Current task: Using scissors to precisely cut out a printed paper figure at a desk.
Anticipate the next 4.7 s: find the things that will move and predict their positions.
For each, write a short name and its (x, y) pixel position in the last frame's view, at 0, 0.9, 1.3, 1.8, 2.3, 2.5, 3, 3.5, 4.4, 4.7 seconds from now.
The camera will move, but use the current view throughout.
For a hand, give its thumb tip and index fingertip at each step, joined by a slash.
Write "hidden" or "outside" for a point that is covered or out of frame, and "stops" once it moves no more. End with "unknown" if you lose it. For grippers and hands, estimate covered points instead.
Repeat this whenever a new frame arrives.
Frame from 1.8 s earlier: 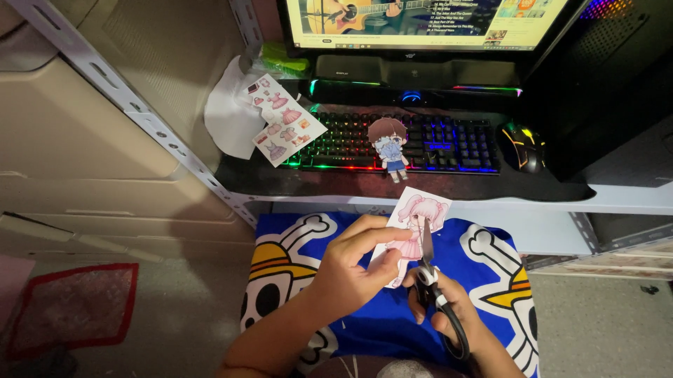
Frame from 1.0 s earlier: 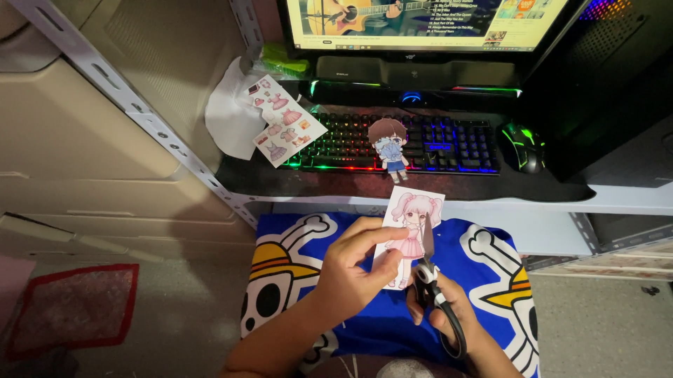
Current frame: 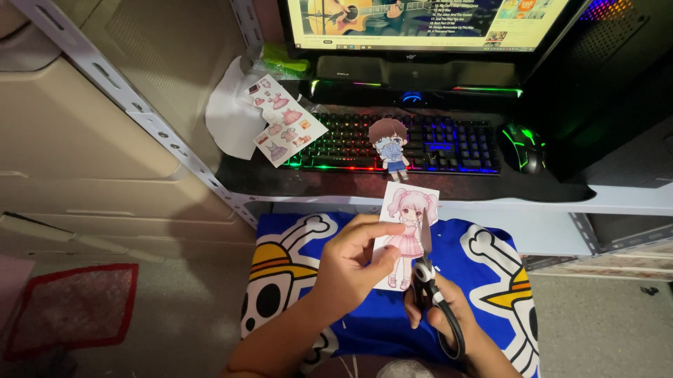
printed paper girl in pink dress: (404, 234) (403, 236) (411, 241) (410, 241) (410, 241) (409, 240) (406, 254) (404, 255) (403, 255) (414, 260)
right hand: (433, 314)/(412, 298) (428, 313)/(408, 294) (437, 316)/(404, 285) (436, 313)/(407, 286) (433, 310)/(406, 283) (431, 309)/(408, 287) (437, 320)/(397, 272) (433, 318)/(398, 287) (432, 315)/(397, 272) (444, 315)/(399, 265)

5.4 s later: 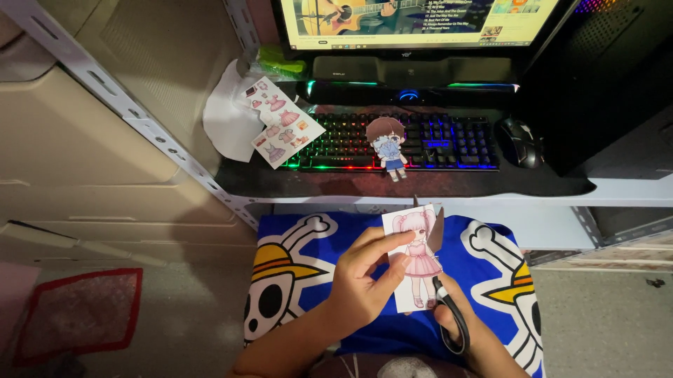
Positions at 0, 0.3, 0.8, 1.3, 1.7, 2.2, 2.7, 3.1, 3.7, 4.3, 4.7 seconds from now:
printed paper girl in pink dress: (414, 258) (414, 260) (413, 265) (419, 271) (420, 271) (416, 272) (418, 275) stops
black and white scissors: (437, 283) (438, 285) (439, 289) (431, 252) (428, 246) (427, 247) (430, 250) stops
right hand: (446, 313)/(406, 294) (446, 312)/(405, 264) (421, 317)/(409, 276) (410, 315)/(401, 315) (400, 302)/(405, 317) (409, 304)/(404, 301) (425, 317)/(411, 270) (426, 317)/(412, 268) (420, 316)/(408, 278) (411, 316)/(409, 274) (425, 315)/(407, 277)

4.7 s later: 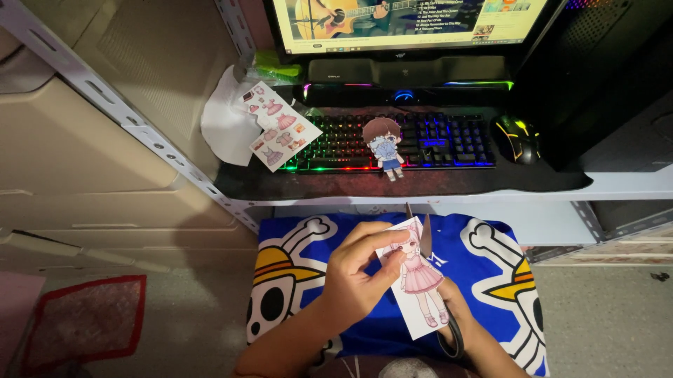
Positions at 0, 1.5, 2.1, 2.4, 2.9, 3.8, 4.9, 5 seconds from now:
printed paper girl in pink dress: (414, 276) (414, 277) (428, 273) (411, 279) (424, 277) (420, 279) (435, 240) (435, 241)
black and white scissors: (427, 251) (432, 278) (430, 244) (414, 250) (415, 247) (409, 248) (407, 282) (407, 282)
left hand: (401, 253)/(405, 235) (402, 255)/(408, 236) (400, 259)/(406, 238) (395, 239)/(398, 226) (393, 243)/(393, 234) (394, 242)/(388, 234) (400, 254)/(394, 254) (400, 255)/(394, 254)
right hand: (423, 312)/(405, 275) (425, 313)/(407, 263) (420, 313)/(403, 277) (412, 315)/(400, 277) (411, 308)/(405, 287) (412, 305)/(399, 300) (412, 310)/(381, 259) (411, 310)/(381, 257)

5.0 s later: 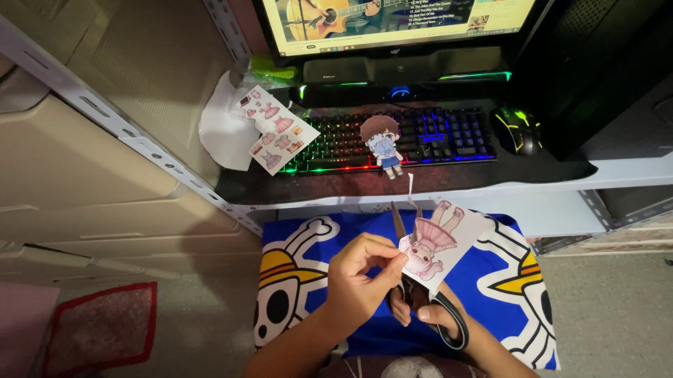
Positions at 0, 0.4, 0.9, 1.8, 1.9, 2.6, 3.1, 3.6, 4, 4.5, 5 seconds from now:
printed paper girl in pink dress: (437, 242) (430, 237) (430, 240) (432, 245) (431, 244) (428, 243) (426, 243) (425, 242) (425, 240) (421, 233) (418, 236)
left hand: (403, 258)/(397, 257) (403, 258)/(394, 256) (399, 249)/(393, 261) stops
right hand: (417, 312)/(385, 259) (413, 311)/(390, 290) (412, 313)/(390, 290) (412, 313)/(396, 302) (411, 313)/(392, 294) (409, 312)/(389, 282) (408, 310)/(389, 283) (406, 309)/(390, 284) (407, 309)/(391, 283) (406, 308)/(394, 293) (409, 311)/(392, 285)

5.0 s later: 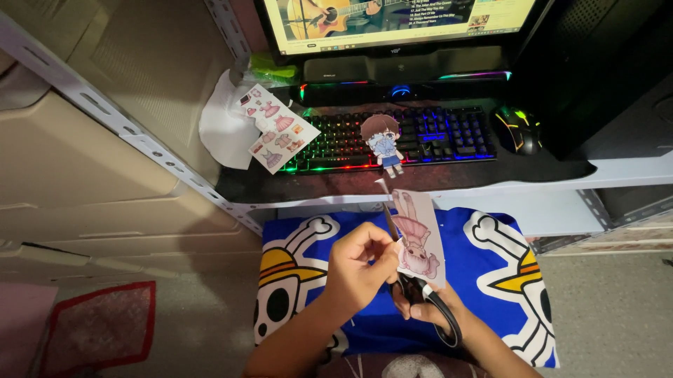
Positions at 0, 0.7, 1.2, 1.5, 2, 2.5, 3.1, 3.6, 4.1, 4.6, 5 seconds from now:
printed paper girl in pink dress: (417, 235) (414, 228) (405, 224) (400, 223) (393, 223) (393, 220) (394, 221) (395, 223) (416, 230) (411, 216) (430, 240)
black and white scissors: (408, 280) (407, 278) (406, 276) (406, 274) (405, 272) (404, 272) (403, 273) (404, 274) (409, 282) (483, 275) (439, 300)
left hand: (399, 246)/(390, 258) (396, 246)/(388, 258) (396, 246)/(388, 260) (395, 246)/(387, 261) (394, 246)/(386, 260) (395, 245)/(387, 263) (395, 245)/(388, 262) (396, 247)/(389, 261) (401, 250)/(395, 258) (371, 228)/(376, 227) (389, 233)/(400, 220)
right hand: (408, 310)/(392, 285) (404, 307)/(391, 293) (401, 307)/(389, 289) (399, 306)/(392, 292) (396, 305)/(381, 276) (392, 305)/(379, 284) (390, 306)/(381, 294) (388, 305)/(378, 287) (399, 326)/(380, 289) (475, 310)/(448, 282) (453, 339)/(420, 312)

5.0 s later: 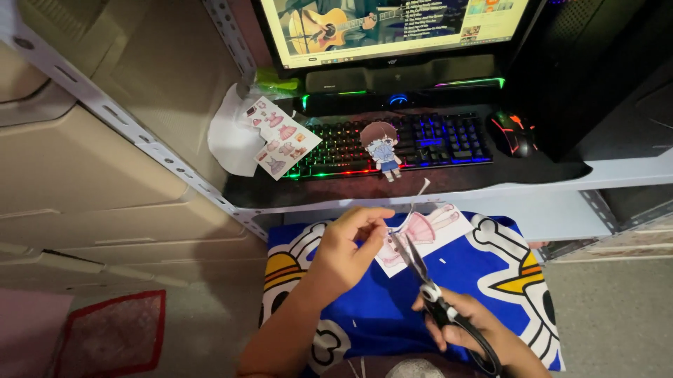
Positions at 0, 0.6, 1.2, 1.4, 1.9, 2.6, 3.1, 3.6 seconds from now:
printed paper girl in pink dress: (421, 235) (404, 241) (409, 241) (408, 234) (402, 235) (403, 237) (403, 223) (411, 228)
black and white scissors: (432, 294) (432, 289) (428, 287) (422, 288) (420, 290) (421, 292) (417, 286) (419, 286)
right hand: (444, 330)/(415, 307) (456, 321)/(416, 316) (450, 320)/(410, 313) (436, 323)/(405, 310) (432, 328)/(405, 311) (443, 329)/(406, 314) (430, 325)/(402, 306) (431, 327)/(404, 308)

